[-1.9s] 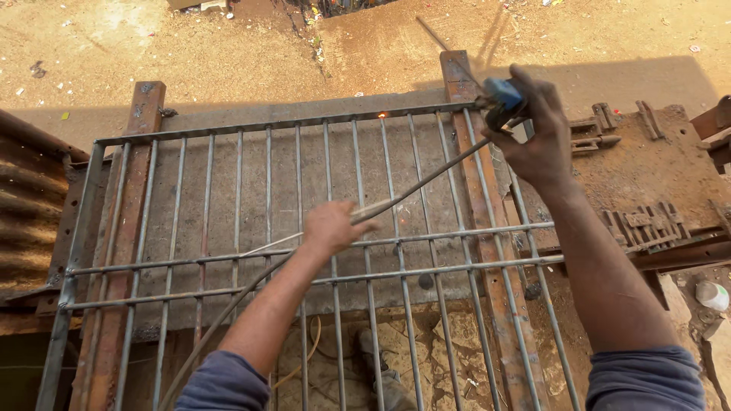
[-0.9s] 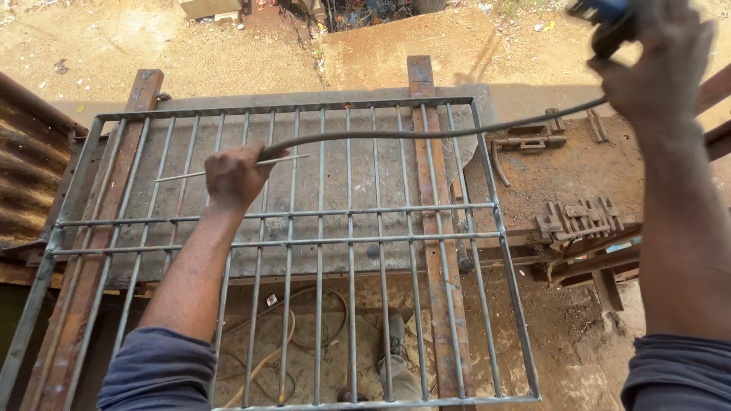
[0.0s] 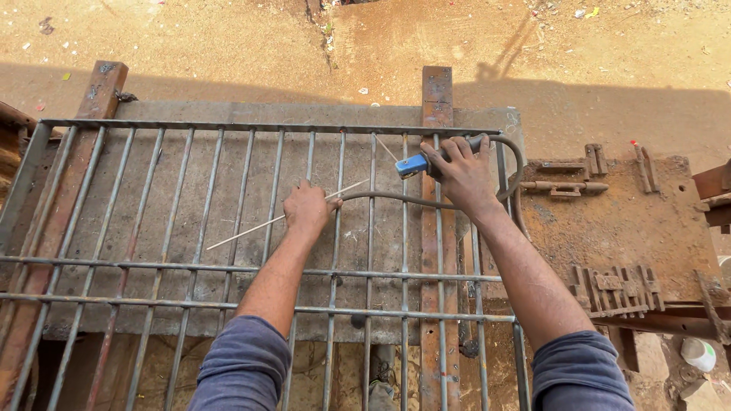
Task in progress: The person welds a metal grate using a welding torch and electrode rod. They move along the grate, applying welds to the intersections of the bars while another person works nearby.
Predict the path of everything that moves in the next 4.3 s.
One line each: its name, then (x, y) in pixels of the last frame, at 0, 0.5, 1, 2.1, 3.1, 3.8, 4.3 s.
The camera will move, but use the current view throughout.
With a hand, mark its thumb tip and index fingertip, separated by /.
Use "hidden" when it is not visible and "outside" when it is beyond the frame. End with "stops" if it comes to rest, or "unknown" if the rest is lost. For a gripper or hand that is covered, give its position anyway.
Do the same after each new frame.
blue and black welding electrode holder: (434, 158) (432, 160) (431, 157) (432, 157) (432, 158) (432, 158) (454, 157)
right hand: (433, 173)/(424, 144) (429, 176)/(419, 146) (431, 171)/(420, 142) (433, 173)/(421, 144) (434, 176)/(421, 144) (429, 174)/(421, 145) (454, 170)/(444, 145)

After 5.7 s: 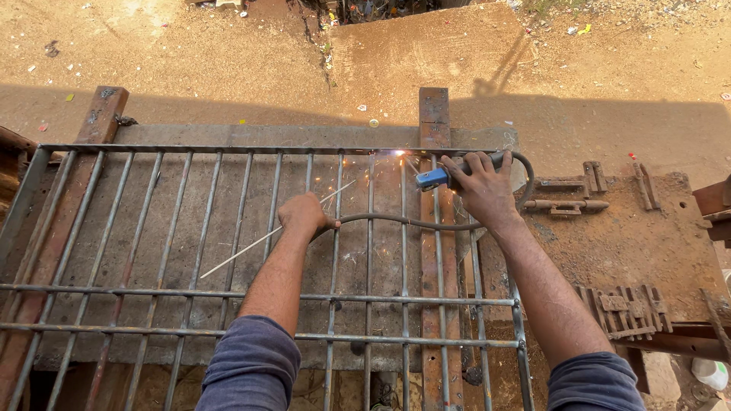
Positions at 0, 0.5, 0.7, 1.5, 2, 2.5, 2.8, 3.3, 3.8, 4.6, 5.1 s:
blue and black welding electrode holder: (455, 171) (456, 171) (455, 171) (457, 170) (456, 171) (457, 172) (497, 169) (482, 176) stops
right hand: (452, 188)/(442, 159) (454, 187)/(444, 160) (455, 187)/(444, 159) (453, 187)/(445, 159) (459, 191)/(444, 158) (454, 187)/(445, 159) (502, 181)/(486, 154) (486, 193)/(471, 163) (488, 191)/(470, 164) (487, 197)/(473, 164) (488, 198)/(473, 163)

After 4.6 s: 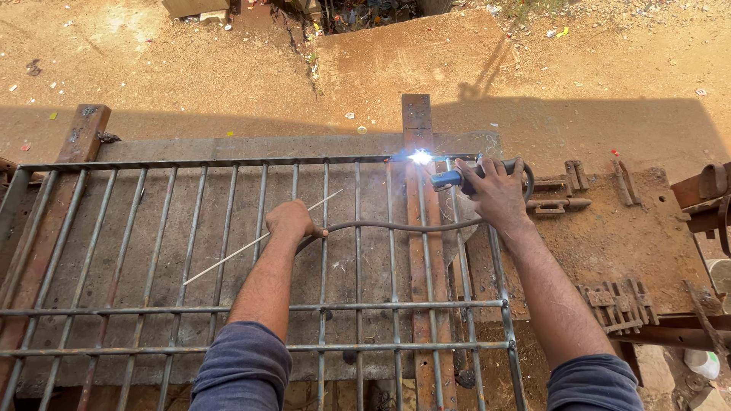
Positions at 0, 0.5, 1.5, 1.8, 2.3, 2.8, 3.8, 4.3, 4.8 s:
blue and black welding electrode holder: (468, 175) (468, 176) (468, 175) (468, 174) (486, 175) (492, 177) stops
right hand: (473, 197)/(457, 164) (475, 197)/(457, 163) (476, 194)/(457, 162) (473, 194)/(456, 162) (488, 187)/(473, 161) (491, 194)/(482, 164) (497, 195)/(483, 162) (495, 198)/(487, 162) (499, 201)/(488, 163)

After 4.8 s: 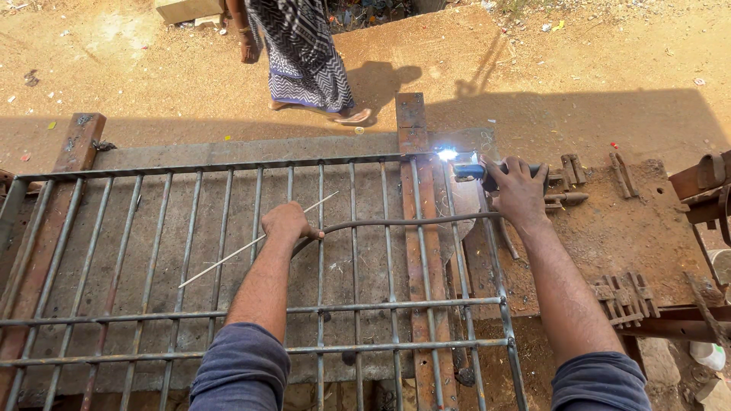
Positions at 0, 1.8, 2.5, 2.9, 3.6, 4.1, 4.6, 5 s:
blue and black welding electrode holder: (491, 172) outside outside outside outside outside outside outside
long pale spare electrode rod: (259, 239) (338, 295) outside outside outside outside outside outside
dark welding cable: (402, 223) (476, 389) outside outside outside outside outside outside
left hand: (323, 239)/(293, 221) (371, 305)/(360, 294) outside outside outside outside outside outside
right hand: (497, 197)/(484, 159) outside outside outside outside outside outside outside

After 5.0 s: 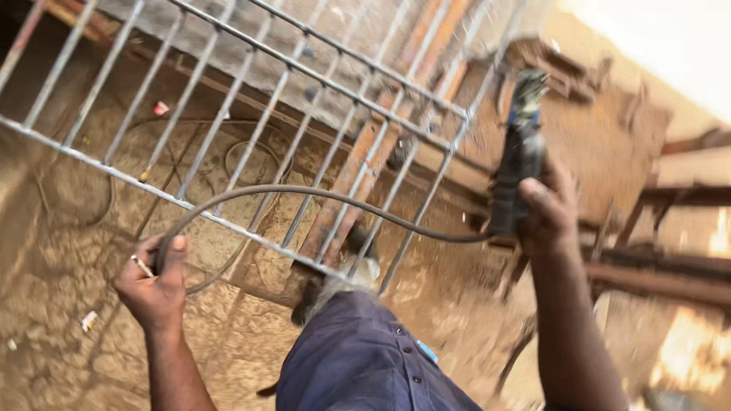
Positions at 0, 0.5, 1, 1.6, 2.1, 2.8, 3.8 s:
blue and black welding electrode holder: (520, 154) (461, 71) (402, 87) (331, 85) (300, 73) (271, 64) (261, 73)
long pale spare electrode rod: (143, 266) (247, 311) (333, 297) (312, 315) (289, 301) (276, 293) (263, 290)
dark welding cable: (326, 194) (348, 205) (402, 210) (393, 210) (387, 214) (385, 197) (380, 196)
left hand: (180, 240)/(171, 239) (265, 288)/(254, 282) (333, 251)/(312, 254) (309, 268)/(295, 275) (305, 254)/(288, 253) (311, 245)/(265, 233) (306, 245)/(249, 229)
right hand: (530, 188)/(518, 146) (470, 70)/(450, 62) (408, 77)/(392, 86) (329, 83)/(318, 79) (289, 69)/(282, 69) (269, 61)/(262, 53) (257, 79)/(250, 65)

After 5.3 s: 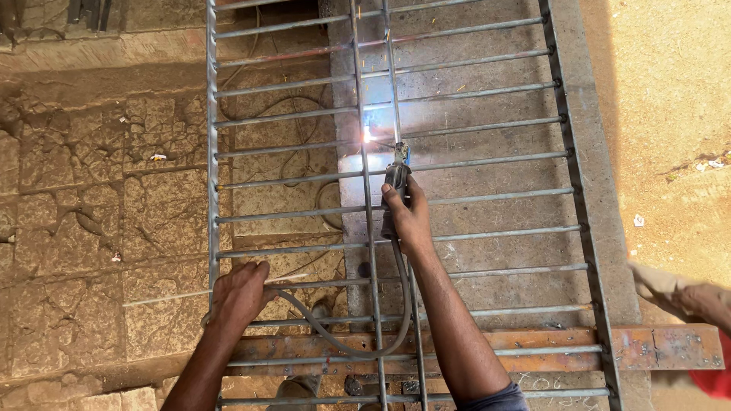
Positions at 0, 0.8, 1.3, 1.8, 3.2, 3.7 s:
blue and black welding electrode holder: (396, 187) (424, 179) (436, 175) stops
long pale spare electrode rod: (215, 291) (228, 301) (235, 181) (286, 184) (298, 189) (302, 188)
dark welding cable: (348, 351) (357, 341) (363, 329) (366, 326) (364, 326) (370, 323)
left hand: (273, 296)/(262, 276) (282, 267)/(263, 262) (252, 174)/(264, 157) (292, 175)/(299, 162) (323, 190)/(323, 187) (326, 189)/(323, 187)
right hand: (387, 188)/(401, 178) (415, 183)/(437, 169) (430, 178)/(441, 163) (426, 179)/(442, 162) (430, 174)/(440, 159) (433, 172)/(436, 161)

